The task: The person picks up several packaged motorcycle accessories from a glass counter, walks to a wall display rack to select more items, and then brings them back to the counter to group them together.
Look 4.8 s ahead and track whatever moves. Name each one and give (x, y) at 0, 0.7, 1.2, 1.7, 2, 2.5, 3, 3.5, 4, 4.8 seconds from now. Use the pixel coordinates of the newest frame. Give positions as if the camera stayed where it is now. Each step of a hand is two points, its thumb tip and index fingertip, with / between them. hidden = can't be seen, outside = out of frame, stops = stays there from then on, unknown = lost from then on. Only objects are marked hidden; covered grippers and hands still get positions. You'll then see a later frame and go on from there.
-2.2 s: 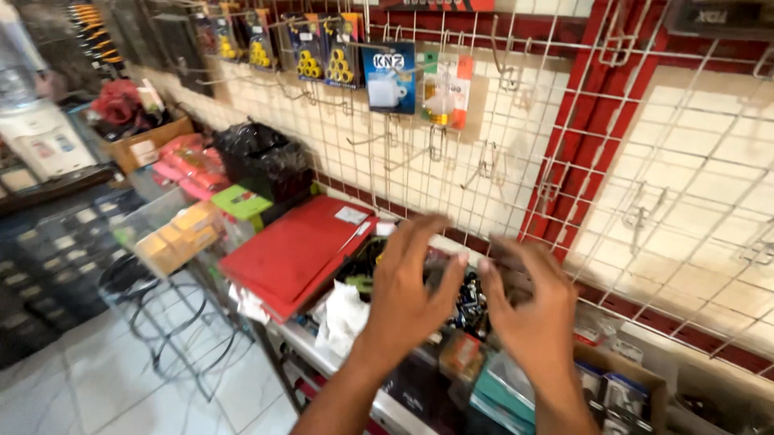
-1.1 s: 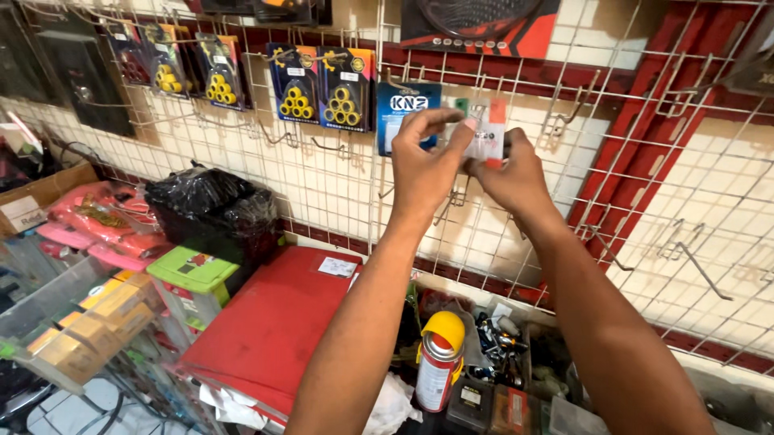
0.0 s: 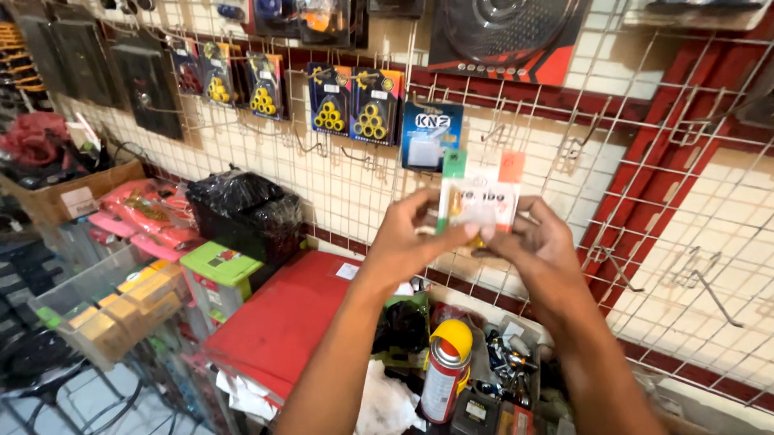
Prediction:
green, white and orange blister pack with gold part: (480, 197) (411, 430) outside hidden hidden hidden hidden hidden hidden hidden
left hand: (472, 230)/(459, 195) outside/(399, 433) outside unknown
right hand: (481, 231)/(490, 206) outside/(415, 417) outside unknown

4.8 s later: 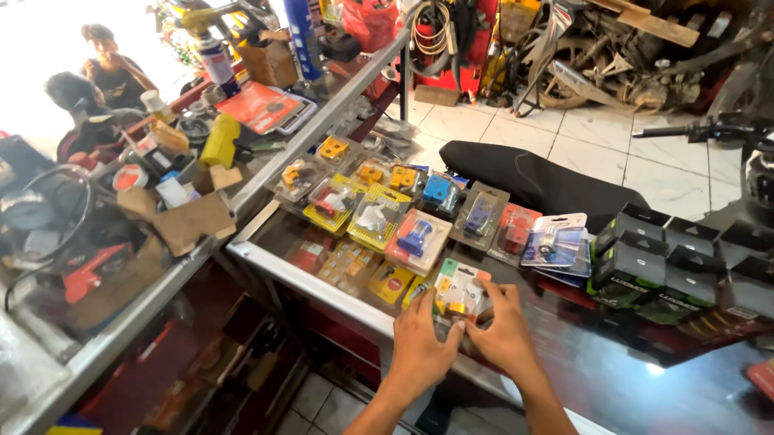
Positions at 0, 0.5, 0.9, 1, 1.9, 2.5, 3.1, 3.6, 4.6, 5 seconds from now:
green, white and orange blister pack with gold part: (460, 292) (464, 277) (463, 271) (463, 270) (458, 277) (458, 277) hidden hidden hidden hidden
left hand: (459, 325)/(429, 288) (454, 309)/(435, 265) (452, 314)/(435, 262) (454, 316)/(436, 261) (453, 326)/(447, 295) outside outside outside unknown
right hand: (464, 323)/(477, 279) (457, 296)/(485, 262) (457, 288)/(486, 252) (457, 286)/(484, 249) (461, 312)/(478, 289) outside outside outside unknown

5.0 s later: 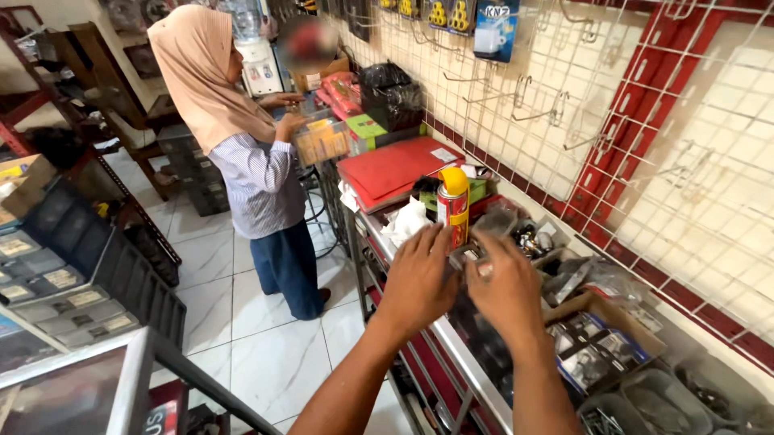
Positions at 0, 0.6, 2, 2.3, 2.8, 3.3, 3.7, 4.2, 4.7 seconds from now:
blue KNZ blister pack: (493, 30) (493, 30) (537, 15) (527, 19) (498, 20) (392, 156) (320, 239) (219, 347) outside
left hand: (453, 276)/(447, 226) (455, 168)/(454, 127) (526, 45)/outside (516, 43)/outside (479, 35)/outside (394, 176)/(398, 150) (331, 259)/(321, 244) (234, 364)/(215, 348) outside
right hand: (468, 260)/(474, 229) (460, 158)/(467, 136) (546, 42)/(567, 28) (532, 37)/(551, 23) (513, 45)/(533, 30) (408, 186)/(425, 173) (331, 267)/(345, 247) (246, 365)/(252, 334) outside

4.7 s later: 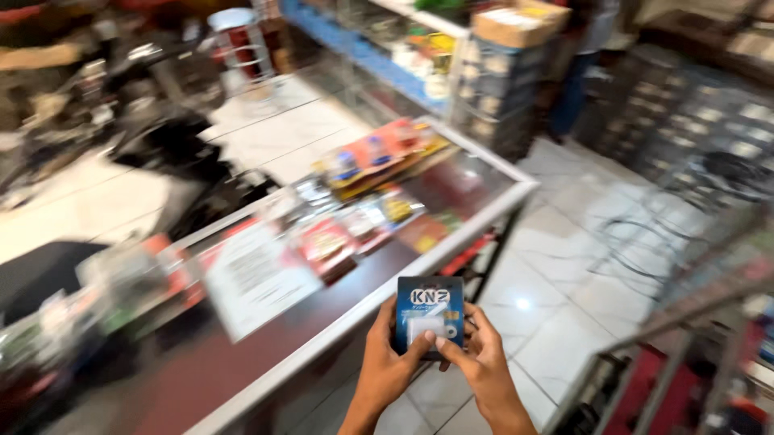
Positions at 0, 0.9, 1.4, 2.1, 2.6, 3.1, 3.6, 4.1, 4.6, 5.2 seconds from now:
blue KNZ blister pack: (429, 315) outside outside outside outside outside outside hidden hidden hidden
left hand: (431, 333)/(412, 292) outside outside outside outside outside outside outside/(102, 403) outside/(385, 416) (588, 370)/(609, 330)
right hand: (437, 339)/(445, 304) outside outside outside outside outside outside outside/(170, 416) outside (606, 390)/(660, 380)

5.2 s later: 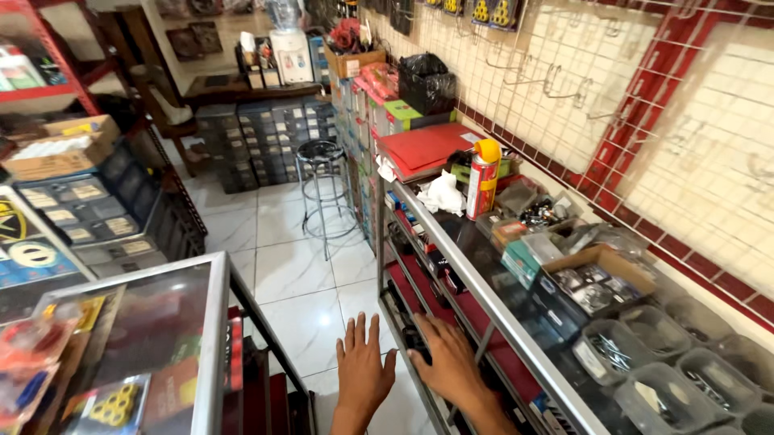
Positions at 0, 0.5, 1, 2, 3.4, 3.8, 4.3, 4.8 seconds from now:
dark blister pack of yellow rollers: (504, 12) (504, 12) (504, 12) (504, 12) (501, 29) (499, 28) (498, 22) (494, 26)
left hand: (393, 352)/(375, 315) (383, 264)/(372, 234) (379, 234)/(376, 207) (459, 68)/(457, 25) (477, 42)/outside (479, 44)/outside (484, 24)/outside (484, 30)/outside
right hand: (411, 353)/(419, 312) (391, 259)/(403, 234) (384, 230)/(393, 211) (489, 73)/(515, 55) (518, 43)/(520, 37) (512, 39)/(514, 34) (505, 29)/(507, 25) (497, 37)/(500, 31)

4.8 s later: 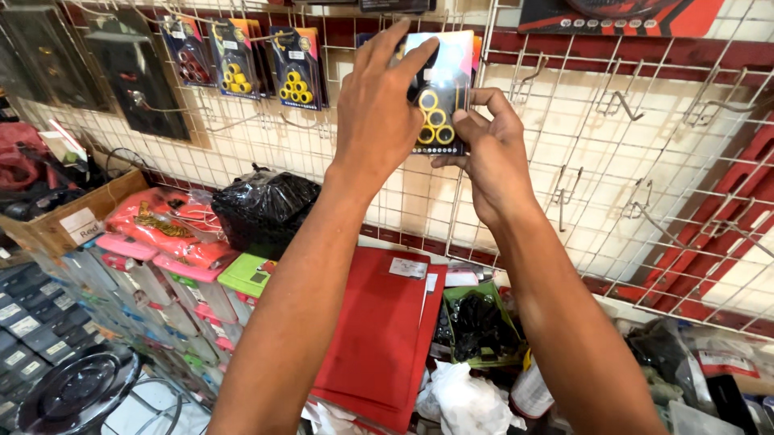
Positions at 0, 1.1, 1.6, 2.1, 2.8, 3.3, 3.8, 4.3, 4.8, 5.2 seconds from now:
dark blister pack of yellow rollers: (438, 94) (371, 313) outside outside hidden hidden hidden hidden hidden hidden
left hand: (409, 103)/(429, 42) (374, 327)/(379, 316) outside outside unknown
right hand: (457, 113)/(454, 100) (389, 320)/(389, 296) outside/(338, 432) outside unknown

